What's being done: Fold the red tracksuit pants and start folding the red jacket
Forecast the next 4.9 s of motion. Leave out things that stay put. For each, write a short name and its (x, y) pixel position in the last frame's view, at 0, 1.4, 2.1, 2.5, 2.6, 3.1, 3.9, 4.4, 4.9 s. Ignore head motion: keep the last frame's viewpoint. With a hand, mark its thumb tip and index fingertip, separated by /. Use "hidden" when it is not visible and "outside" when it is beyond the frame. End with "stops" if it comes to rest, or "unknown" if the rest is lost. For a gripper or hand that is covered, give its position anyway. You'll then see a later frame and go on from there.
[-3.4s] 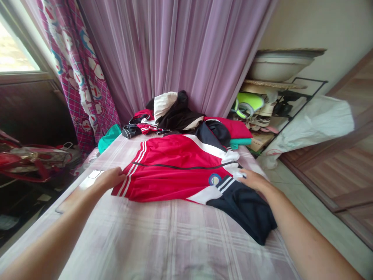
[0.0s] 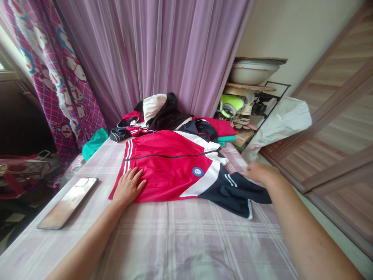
red track jacket with navy sleeves: (174, 166) (173, 165) (176, 172) (174, 176) stops
left hand: (144, 180)/(142, 170) (123, 176)/(119, 179) (153, 174)/(151, 165) (155, 178)/(152, 167) stops
right hand: (239, 172)/(244, 172) (223, 167)/(223, 166) (185, 163)/(185, 156) (179, 140)/(178, 141) (173, 134)/(171, 130) (171, 150)/(178, 155) (172, 147)/(172, 148) unknown

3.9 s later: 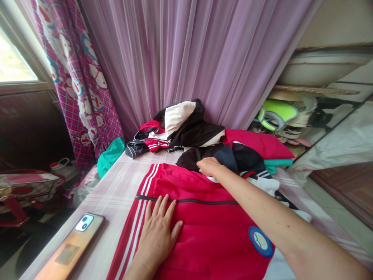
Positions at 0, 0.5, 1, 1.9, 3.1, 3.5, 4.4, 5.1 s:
red track jacket with navy sleeves: (203, 219) (203, 219) (205, 215) (201, 214) (201, 214) (200, 211) (201, 207) (204, 205)
black and cream garment: (195, 138) (196, 133) (197, 129) stops
left hand: (178, 221)/(176, 200) (178, 222)/(176, 201) (178, 220)/(175, 200) (179, 221)/(176, 201) (149, 158)/(147, 159) (149, 157)/(145, 159) (177, 195)/(178, 180) outside

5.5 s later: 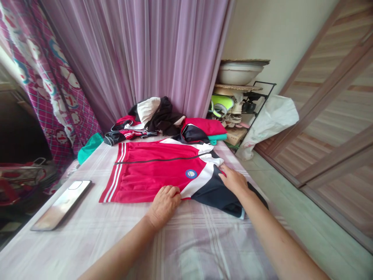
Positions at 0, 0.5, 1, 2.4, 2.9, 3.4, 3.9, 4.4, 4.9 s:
red track jacket with navy sleeves: (168, 170) (167, 170) (165, 171) (166, 162) (168, 164) (170, 170) (172, 172) (173, 175) (174, 172)
left hand: (179, 199)/(178, 200) (163, 205)/(163, 202) (114, 201)/(121, 202) (117, 171)/(113, 168) (110, 172)/(109, 174) (109, 185)/(104, 181) (166, 154)/(166, 150) (198, 144)/(196, 147) (181, 131)/(181, 133)
right hand: (219, 173)/(218, 168) (195, 205)/(192, 208) (196, 208)/(192, 208) (215, 148)/(215, 146) (221, 164)/(220, 164) (222, 178)/(224, 178) (223, 177)/(223, 177) stops

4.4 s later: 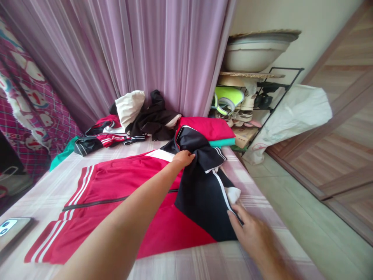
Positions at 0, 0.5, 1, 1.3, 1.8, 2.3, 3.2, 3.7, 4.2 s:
red track jacket with navy sleeves: (160, 201) (159, 201) (151, 205) (151, 203) (156, 200) (153, 200) (151, 202) (158, 200) (155, 201)
left hand: (196, 155)/(193, 158) (170, 140)/(171, 141) (161, 159)/(162, 157) (169, 171)/(170, 163) (153, 148)/(147, 141) (155, 221)/(159, 208) (150, 223)/(150, 223) (150, 222)/(149, 223) (146, 214)/(150, 215)
right hand: (231, 211)/(228, 208) (231, 210)/(227, 207) (230, 209)/(229, 206) (230, 210)/(229, 206) (237, 207)/(234, 200) (235, 207)/(230, 201) (181, 168)/(180, 168) (170, 147)/(171, 150) (185, 147)/(189, 136)

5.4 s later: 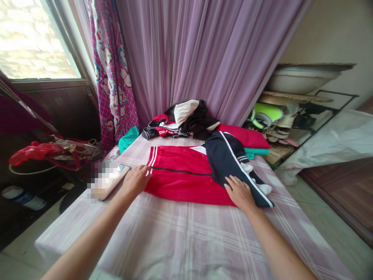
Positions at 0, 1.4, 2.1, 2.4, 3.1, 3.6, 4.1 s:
left hand: (152, 174)/(151, 172) (181, 190)/(179, 178) (165, 180)/(163, 170) (164, 180)/(163, 170) (164, 182)/(163, 171) (162, 177)/(160, 166) (163, 166)/(164, 164)
right hand: (227, 184)/(225, 177) (221, 190)/(221, 181) (238, 188)/(234, 185) (242, 163)/(240, 162) (217, 139)/(214, 137) (218, 188)/(211, 183) (256, 193)/(245, 187)

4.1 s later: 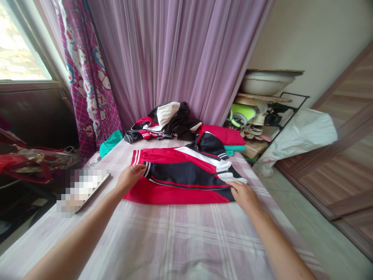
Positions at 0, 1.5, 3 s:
red track jacket with navy sleeves: (185, 176) (177, 178) (185, 182)
left hand: (145, 170)/(146, 168) (155, 183)/(154, 175) (137, 196)/(144, 195)
right hand: (234, 188)/(225, 183) (186, 186)/(185, 175) (248, 209)/(241, 210)

